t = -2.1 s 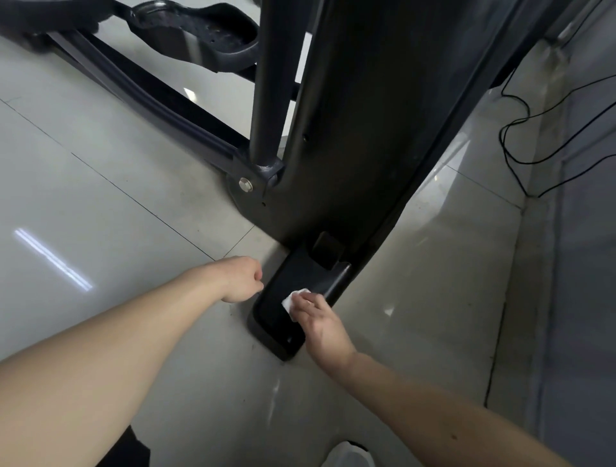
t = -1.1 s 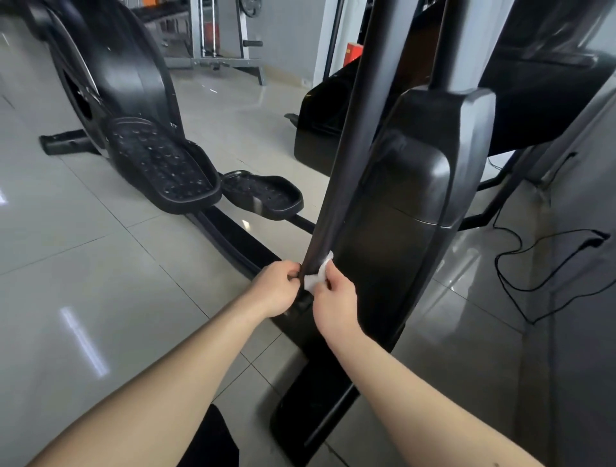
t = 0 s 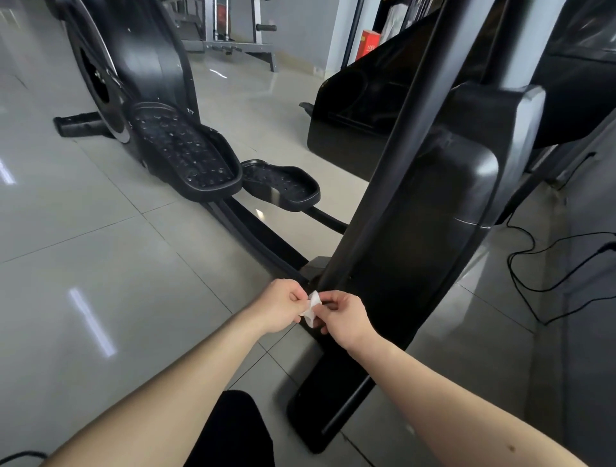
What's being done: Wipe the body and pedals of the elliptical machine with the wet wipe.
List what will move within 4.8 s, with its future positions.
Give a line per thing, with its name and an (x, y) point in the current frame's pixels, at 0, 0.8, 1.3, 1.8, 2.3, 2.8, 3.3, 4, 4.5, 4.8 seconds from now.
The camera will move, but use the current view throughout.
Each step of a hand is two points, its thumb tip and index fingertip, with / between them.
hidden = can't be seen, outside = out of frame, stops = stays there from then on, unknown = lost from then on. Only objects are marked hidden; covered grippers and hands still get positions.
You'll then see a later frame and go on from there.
white wet wipe: (312, 308) (275, 264) (288, 278) (269, 263) (272, 265) (228, 227) (214, 205) (204, 224) (189, 250) (154, 228)
left hand: (305, 302)/(305, 305) (265, 265)/(271, 268) (259, 291)/(265, 283) (252, 295)/(258, 290) (243, 290)/(250, 284) (205, 266)/(213, 259) (193, 272)/(202, 267) (186, 269)/(199, 262) (156, 251)/(158, 247) (129, 196)/(120, 225)
right hand: (317, 308)/(311, 303) (283, 251)/(286, 257) (291, 273)/(297, 259) (273, 261)/(279, 262) (277, 264)/(282, 266) (233, 229)/(233, 226) (215, 203)/(212, 212) (286, 268)/(290, 265) (207, 251)/(200, 256) (176, 222)/(157, 233)

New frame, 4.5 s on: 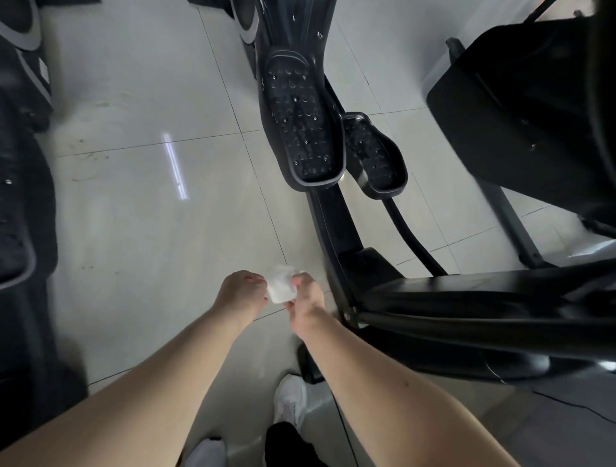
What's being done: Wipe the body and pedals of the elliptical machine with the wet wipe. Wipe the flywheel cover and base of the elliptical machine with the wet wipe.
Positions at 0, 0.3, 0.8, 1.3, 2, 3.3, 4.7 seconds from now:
white wet wipe: (281, 285) (269, 301) (263, 306) (254, 232) outside outside outside
left hand: (262, 289)/(264, 288) (261, 285)/(248, 280) (241, 305)/(248, 281) (195, 184)/(207, 216) outside unknown
right hand: (292, 282)/(285, 278) (284, 304)/(269, 296) (292, 297)/(268, 285) (252, 187)/(260, 197) outside outside outside

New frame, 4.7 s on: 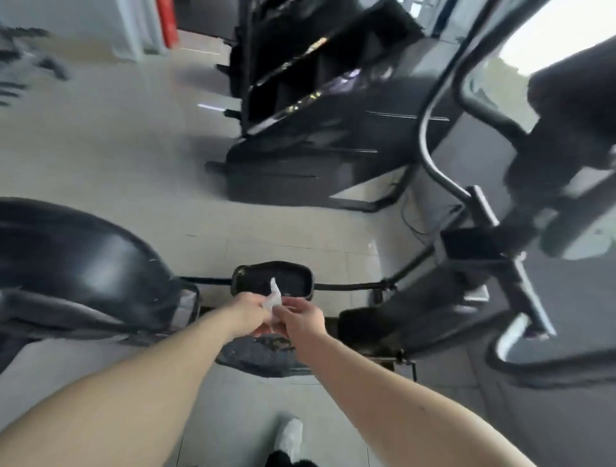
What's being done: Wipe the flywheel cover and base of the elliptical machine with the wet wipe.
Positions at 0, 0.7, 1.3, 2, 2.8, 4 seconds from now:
white wet wipe: (272, 300) (322, 334) (289, 326) (281, 312) (251, 311) (277, 310)
left hand: (273, 311)/(272, 327) (292, 326)/(298, 327) (266, 311)/(265, 317) (261, 308)/(259, 307) (239, 308)/(238, 308) (235, 310)/(231, 312)
right hand: (274, 309)/(277, 303) (323, 342)/(324, 339) (292, 330)/(291, 329) (286, 317)/(282, 313) (254, 323)/(248, 320) (282, 317)/(277, 312)

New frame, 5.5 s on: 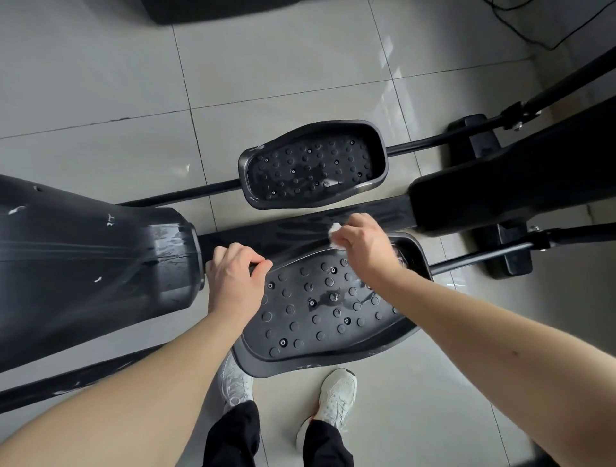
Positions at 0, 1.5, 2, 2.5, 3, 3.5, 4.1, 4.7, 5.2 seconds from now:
white wet wipe: (336, 234) (234, 315) (254, 349) (281, 351) (310, 345) (408, 321) (425, 318) (425, 323) (457, 323)
left hand: (265, 262)/(260, 268) (195, 292)/(210, 290) (199, 306)/(213, 302) (208, 332)/(205, 310) (262, 344)/(269, 322) (333, 358)/(328, 350) (348, 353)/(346, 352) (392, 339)/(387, 337) (417, 326)/(416, 324)
right hand: (349, 248)/(337, 249) (243, 337)/(234, 341) (261, 362)/(257, 364) (294, 371)/(283, 369) (327, 376)/(316, 373) (418, 332)/(407, 338) (424, 329)/(421, 322) (420, 337)/(419, 338) (448, 326)/(453, 329)

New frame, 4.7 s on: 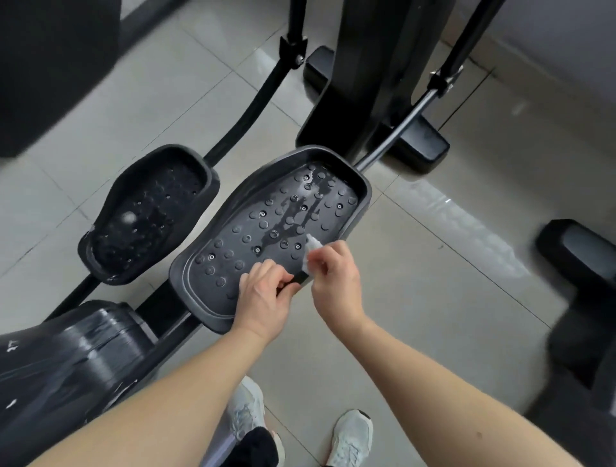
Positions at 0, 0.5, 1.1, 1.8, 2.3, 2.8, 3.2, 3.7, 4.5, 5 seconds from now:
white wet wipe: (310, 251) (344, 232) (401, 169) (365, 192) (332, 237) (268, 292) (245, 313) (213, 332) (225, 242) (231, 197)
left hand: (295, 284)/(287, 284) (316, 258)/(315, 256) (328, 248)/(327, 242) (322, 252)/(321, 248) (309, 256)/(315, 254) (207, 273)/(197, 285) (191, 287)/(180, 297) (176, 295)/(172, 309) (141, 281)/(151, 275) (176, 235)/(181, 240)
right hand: (316, 266)/(310, 268) (340, 240)/(343, 240) (402, 178)/(392, 180) (374, 193)/(369, 188) (331, 241)/(332, 244) (271, 290)/(273, 297) (248, 315)/(248, 321) (215, 331)/(215, 339) (171, 270)/(160, 273) (236, 190)/(238, 196)

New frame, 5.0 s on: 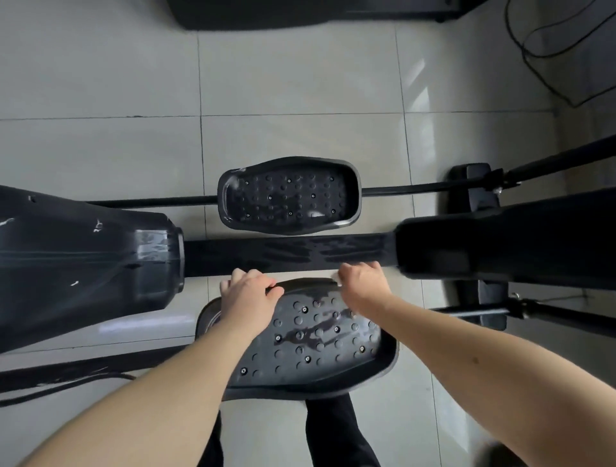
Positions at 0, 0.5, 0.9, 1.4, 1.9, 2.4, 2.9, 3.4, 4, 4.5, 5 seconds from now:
white wet wipe: (337, 277) hidden hidden hidden (199, 304) (138, 373) (130, 364) (57, 368) (63, 389) (82, 386) (98, 390)
left hand: (280, 280)/(276, 278) (275, 278)/(273, 279) (272, 278)/(270, 276) (273, 276)/(271, 274) (177, 301)/(178, 284) (136, 376)/(139, 383) (131, 377)/(131, 380) (99, 409)/(102, 398) (84, 415)/(88, 407) (95, 416)/(94, 409) (94, 424)/(93, 418)
right hand: (345, 278)/(342, 280) (353, 278)/(354, 290) (300, 273)/(303, 289) (355, 275)/(352, 288) (192, 285)/(198, 296) (138, 349)/(129, 354) (128, 369)/(137, 358) (56, 371)/(76, 358) (43, 381)/(56, 382) (76, 380)/(77, 380) (96, 382)/(90, 389)

